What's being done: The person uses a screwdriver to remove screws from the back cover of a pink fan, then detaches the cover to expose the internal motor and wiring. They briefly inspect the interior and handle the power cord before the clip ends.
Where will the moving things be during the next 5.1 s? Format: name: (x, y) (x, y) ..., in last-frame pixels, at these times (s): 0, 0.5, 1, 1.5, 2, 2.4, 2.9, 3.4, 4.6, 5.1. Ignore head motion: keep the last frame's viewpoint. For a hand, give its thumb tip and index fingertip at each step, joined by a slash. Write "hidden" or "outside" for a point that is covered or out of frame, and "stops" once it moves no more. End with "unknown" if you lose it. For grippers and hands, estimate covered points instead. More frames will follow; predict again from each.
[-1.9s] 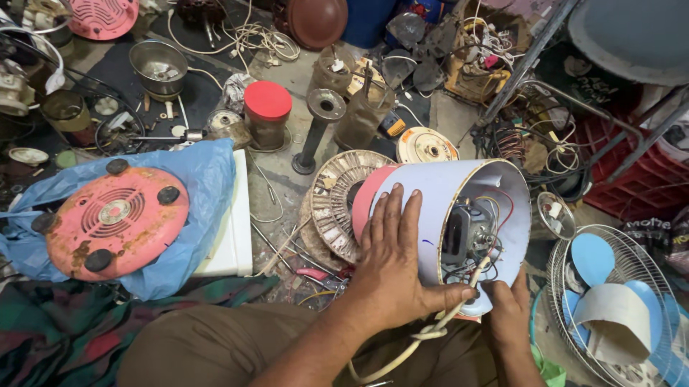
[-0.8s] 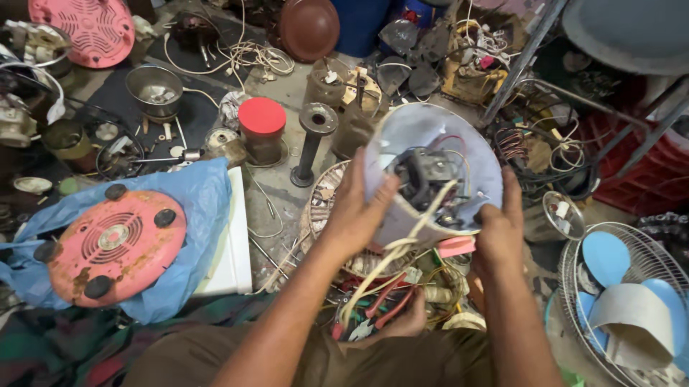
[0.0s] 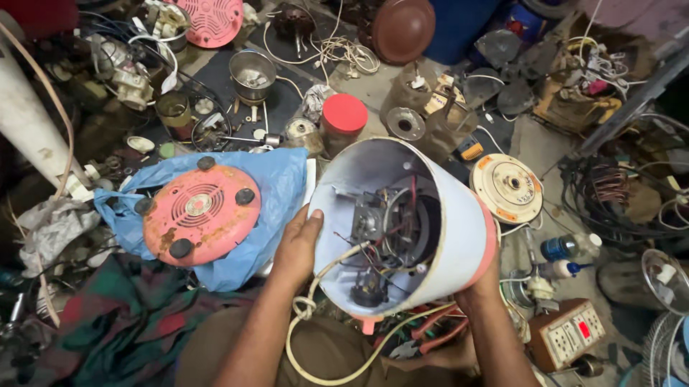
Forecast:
white and pink motor housing with cord: (396, 228) (398, 234) (416, 236) (429, 245) (423, 252) (404, 251) (409, 234) (462, 235) (445, 220) (440, 229)
left hand: (317, 214)/(326, 205) (318, 216)/(325, 208) (330, 217)/(328, 207) (334, 219)/(344, 212) (332, 220)/(333, 210) (324, 221)/(330, 213) (336, 206)/(338, 196) (480, 259)/(476, 177) (463, 224)/(471, 185) (457, 246)/(465, 198)
right hand: (475, 214)/(465, 193) (470, 218)/(470, 195) (486, 218)/(467, 202) (489, 213)/(468, 201) (478, 214)/(455, 205) (479, 212)/(455, 203) (528, 225)/(500, 216) (550, 266)/(559, 218) (532, 228)/(541, 185) (508, 258)/(537, 212)

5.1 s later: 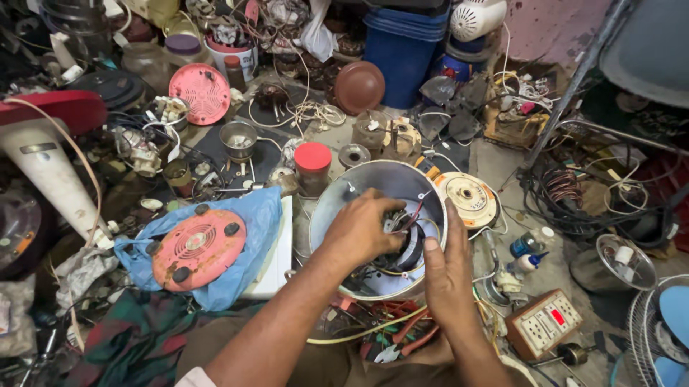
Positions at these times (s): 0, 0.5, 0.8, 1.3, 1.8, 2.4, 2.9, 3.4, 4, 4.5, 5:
white and pink motor housing with cord: (381, 230) (373, 236) (395, 232) (406, 233) (393, 234) (392, 233) (369, 232) (380, 226) (382, 222) (393, 222) (385, 225)
left hand: (398, 243)/(400, 204) (400, 244)/(393, 196) (394, 224)/(407, 205) (401, 218)/(413, 205) (369, 200)/(383, 179) (334, 236)/(316, 208) (297, 216)/(306, 209) (304, 214)/(313, 209) (302, 218)/(311, 212) stops
right hand: (430, 241)/(451, 205) (427, 239)/(442, 204) (453, 243)/(466, 212) (466, 244)/(473, 213) (448, 244)/(465, 212) (457, 241)/(462, 210) (440, 235)/(421, 226) (441, 232)/(431, 225) (435, 247)/(423, 243) (435, 241)/(425, 234) (427, 236)/(421, 225)

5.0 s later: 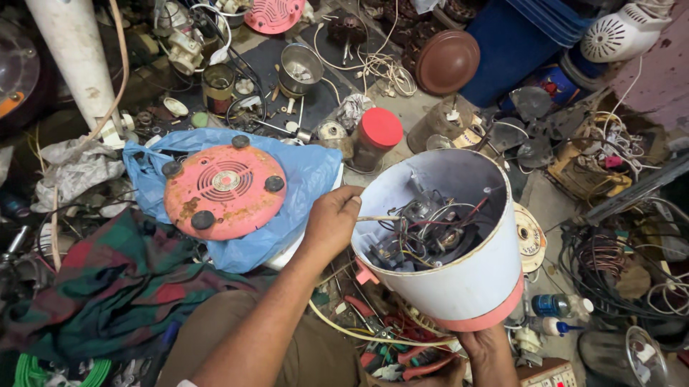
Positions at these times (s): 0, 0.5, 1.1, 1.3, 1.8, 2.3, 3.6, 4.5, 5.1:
right hand: (479, 268)/(469, 248) (479, 272)/(475, 252) (471, 276)/(469, 253) (474, 276)/(471, 254) (473, 286)/(465, 264) (471, 283)/(465, 265) (477, 279)/(473, 256) (498, 272)/(488, 251) (510, 294)/(492, 280)

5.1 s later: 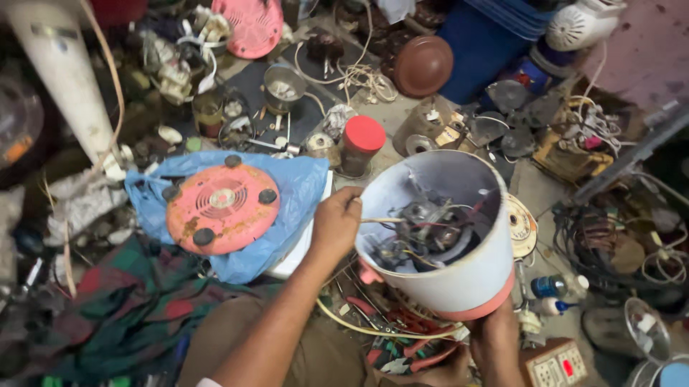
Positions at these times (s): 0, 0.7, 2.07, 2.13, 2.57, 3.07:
white and pink motor housing with cord: (435, 233) (506, 271) (476, 233) (474, 229) (481, 215) (488, 201)
left hand: (358, 200)/(363, 192) (472, 214)/(464, 201) (464, 186)/(460, 149) (462, 183)/(457, 150) unknown
right hand: (503, 279)/(486, 267) (566, 320)/(535, 300) outside outside (551, 359)/(546, 332) (516, 286)/(538, 246)

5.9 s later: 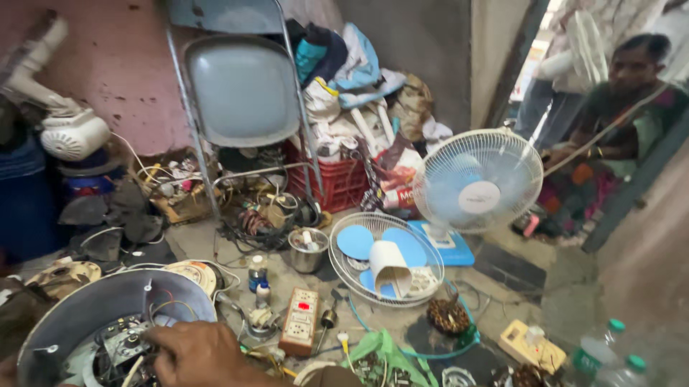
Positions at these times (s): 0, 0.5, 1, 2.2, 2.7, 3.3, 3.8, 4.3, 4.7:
white and pink motor housing with cord: (116, 333) (122, 328) (126, 324) (126, 340) (111, 352) (119, 335) (125, 343) (101, 347) (104, 332)
right hand: (159, 355)/(145, 338) (335, 234)/(362, 198) (537, 155)/(601, 117) (600, 134)/(599, 142) (626, 188)/(620, 189) (666, 207)/(656, 193) (645, 211)/(637, 196) (615, 223)/(610, 212) (485, 289)/(515, 261)

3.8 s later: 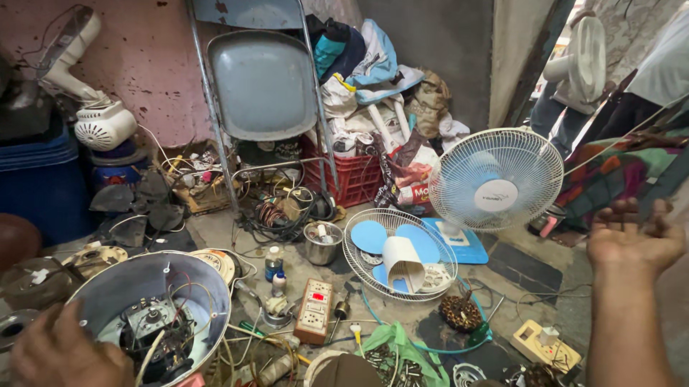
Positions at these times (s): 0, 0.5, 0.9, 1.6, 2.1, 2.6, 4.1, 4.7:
white and pink motor housing with cord: (149, 320) (128, 322) (130, 309) (135, 311) (134, 315) (135, 328) outside outside
left hand: (99, 350)/(77, 320) (89, 332)/(93, 306) (108, 301)/(110, 281) (111, 324)/(109, 296) (106, 329)/(104, 302) (98, 351)/(69, 322) (43, 378)/(45, 318) (36, 378)/(44, 320)
right hand: (670, 211)/(662, 195) (636, 223)/(632, 212) (497, 285)/(528, 259) (622, 135)/(665, 84) (571, 161)/(605, 122) (237, 296)/(244, 265) (198, 332)/(177, 346) (192, 334)/(170, 349)

